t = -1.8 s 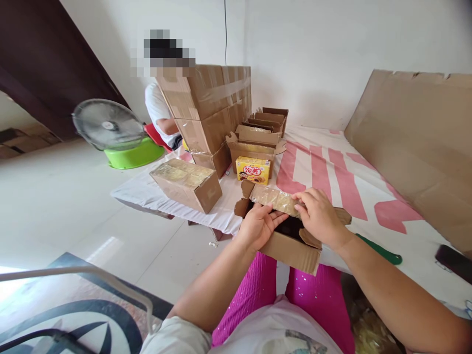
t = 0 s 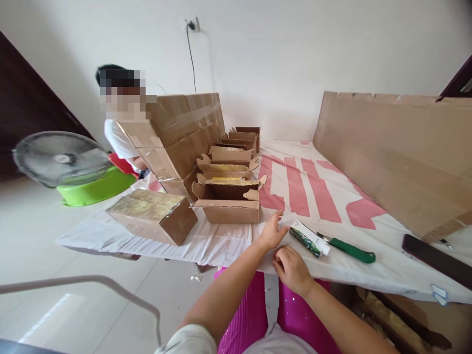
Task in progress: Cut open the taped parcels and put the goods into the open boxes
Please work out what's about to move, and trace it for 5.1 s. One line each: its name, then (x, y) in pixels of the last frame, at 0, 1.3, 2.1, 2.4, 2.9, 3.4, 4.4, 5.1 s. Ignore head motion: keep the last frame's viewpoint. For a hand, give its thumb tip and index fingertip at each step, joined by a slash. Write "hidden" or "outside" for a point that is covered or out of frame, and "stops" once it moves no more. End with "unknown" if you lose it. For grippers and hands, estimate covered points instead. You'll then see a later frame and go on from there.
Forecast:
open brown cardboard box: (229, 203) (229, 203) (229, 203) (229, 203) (229, 203) (229, 203) (229, 203) (222, 192)
small green and white carton: (309, 239) (300, 177) (262, 239) (235, 228) (223, 228) (221, 229) (215, 227) (225, 213)
left hand: (287, 228)/(285, 213) (290, 182)/(286, 172) (248, 237)/(242, 241) (220, 222)/(216, 225) (214, 227)/(209, 220) (210, 228)/(214, 222) (207, 228)/(207, 223) (230, 220)/(214, 205)
right hand: (277, 259)/(278, 264) (314, 184)/(311, 176) (279, 249)/(278, 235) (248, 232)/(253, 213) (241, 229)/(245, 218) (237, 238)/(243, 220) (240, 234)/(243, 217) (245, 233)/(246, 217)

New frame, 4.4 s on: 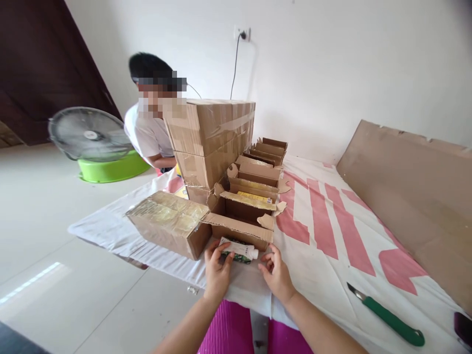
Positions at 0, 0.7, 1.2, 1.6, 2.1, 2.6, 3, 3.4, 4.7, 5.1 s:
open brown cardboard box: (242, 222) (246, 208) (252, 195) (255, 193) stops
small green and white carton: (238, 253) (244, 234) (248, 215) (249, 212) stops
cardboard parcel with yellowish tape: (170, 223) (170, 223) (170, 223) (170, 223) (170, 223) (176, 223) (256, 247) (335, 283) (328, 278) (327, 278)
left hand: (229, 251)/(228, 244) (250, 243)/(235, 222) (255, 223)/(242, 205) (256, 221)/(244, 202) (262, 228)/(255, 209) (137, 204)/(140, 207) (235, 237)/(225, 237) (292, 257)/(292, 263) (296, 265)/(300, 264) (294, 265)/(299, 263)
right hand: (262, 265)/(267, 245) (267, 265)/(270, 246) (265, 267)/(266, 250) (264, 267)/(264, 252) (265, 266)/(264, 255) (263, 268)/(261, 261) (297, 267)/(290, 252) (373, 316)/(364, 296) (362, 313)/(352, 297) (360, 312)/(351, 297)

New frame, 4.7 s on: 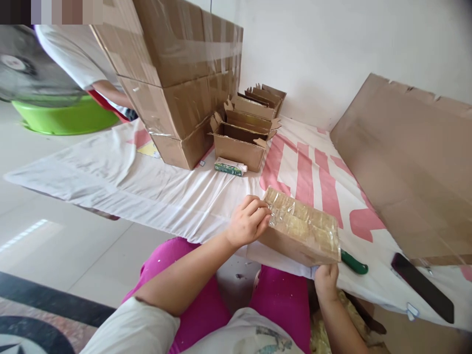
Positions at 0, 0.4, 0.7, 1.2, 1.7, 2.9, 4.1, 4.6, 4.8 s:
green-handled knife: (351, 261) (351, 261) (351, 261) (351, 261) (351, 261) (351, 261) (351, 261) (345, 255) (343, 256)
left hand: (268, 216)/(273, 215) (266, 216)/(272, 214) (271, 230)/(268, 210) (252, 204)/(257, 204) (258, 213)/(259, 206) (307, 298)/(312, 301) (295, 287)/(306, 291) (286, 238)/(292, 229) (286, 239)/(290, 231)
right hand: (323, 255)/(318, 244) (322, 254)/(317, 244) (325, 257)/(320, 248) (325, 258)/(323, 244) (323, 255)/(320, 243) (310, 317)/(309, 297) (415, 302)/(422, 315) (340, 258)/(340, 247) (337, 252)/(331, 241)

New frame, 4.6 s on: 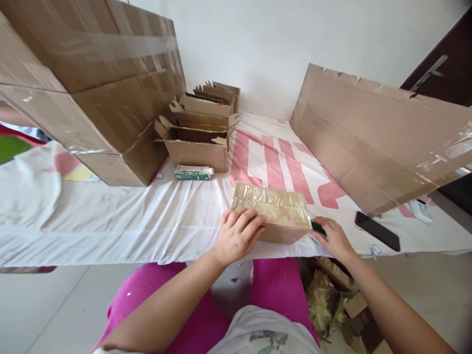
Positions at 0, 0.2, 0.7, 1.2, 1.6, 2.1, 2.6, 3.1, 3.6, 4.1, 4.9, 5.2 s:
green-handled knife: (316, 226) (315, 228) (279, 196) (261, 198) (290, 201) (317, 203) (344, 198) (339, 206) (343, 198) (325, 216) (328, 235) (328, 235)
right hand: (315, 231)/(314, 221) (313, 226)/(307, 219) (281, 195)/(268, 187) (257, 199)/(254, 201) (283, 204)/(279, 207) (303, 204)/(300, 208) (324, 203)/(317, 210) (322, 203)/(314, 203) (326, 202)/(315, 207) (317, 212)/(313, 211) (310, 212)/(306, 215) (306, 205)/(303, 207)

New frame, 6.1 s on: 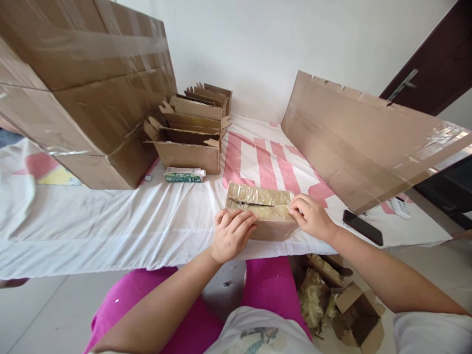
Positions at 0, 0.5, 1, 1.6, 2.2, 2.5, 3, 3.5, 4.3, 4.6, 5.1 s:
cardboard parcel with yellowish tape: (262, 211) (261, 211) (260, 210) (260, 209) (263, 212) (263, 211) (263, 211) (263, 213) (262, 222) (256, 229) (249, 242)
left hand: (254, 224)/(257, 217) (254, 224)/(257, 216) (254, 224)/(257, 217) (252, 223)/(257, 216) (252, 229)/(256, 224) (252, 226)/(257, 220) (251, 225)/(257, 218) (251, 225)/(256, 219) (271, 229)/(262, 212) (269, 217)/(275, 213) (266, 222)/(275, 222)
right hand: (292, 209)/(292, 214) (292, 204)/(294, 209) (286, 211)/(286, 209) (289, 195)/(291, 199) (321, 176)/(320, 177) (313, 198)/(306, 198) (302, 207)/(295, 205) (300, 193)/(297, 195) (306, 217)/(299, 216) (305, 236)/(295, 235) (308, 262)/(294, 263)

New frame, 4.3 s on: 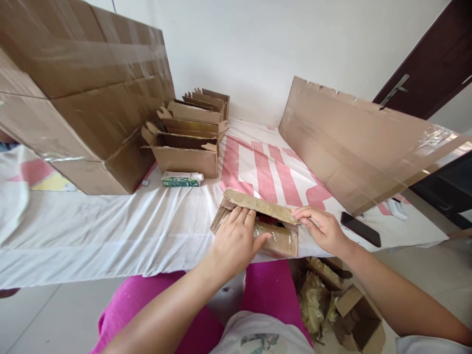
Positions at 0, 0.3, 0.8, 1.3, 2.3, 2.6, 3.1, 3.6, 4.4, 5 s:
cardboard parcel with yellowish tape: (259, 225) (253, 232) (246, 246) (224, 214) (223, 213) (227, 216) (233, 217) (218, 208) (216, 211) (213, 212)
left hand: (269, 233)/(259, 216) (265, 221)/(272, 216) (263, 226)/(271, 226) (245, 213)/(246, 211) (241, 219)/(242, 219) (239, 218)/(239, 209) (238, 217)/(234, 204) (231, 211)/(228, 205) unknown
right hand: (303, 220)/(295, 219) (301, 239)/(292, 238) (304, 265)/(290, 266) unknown

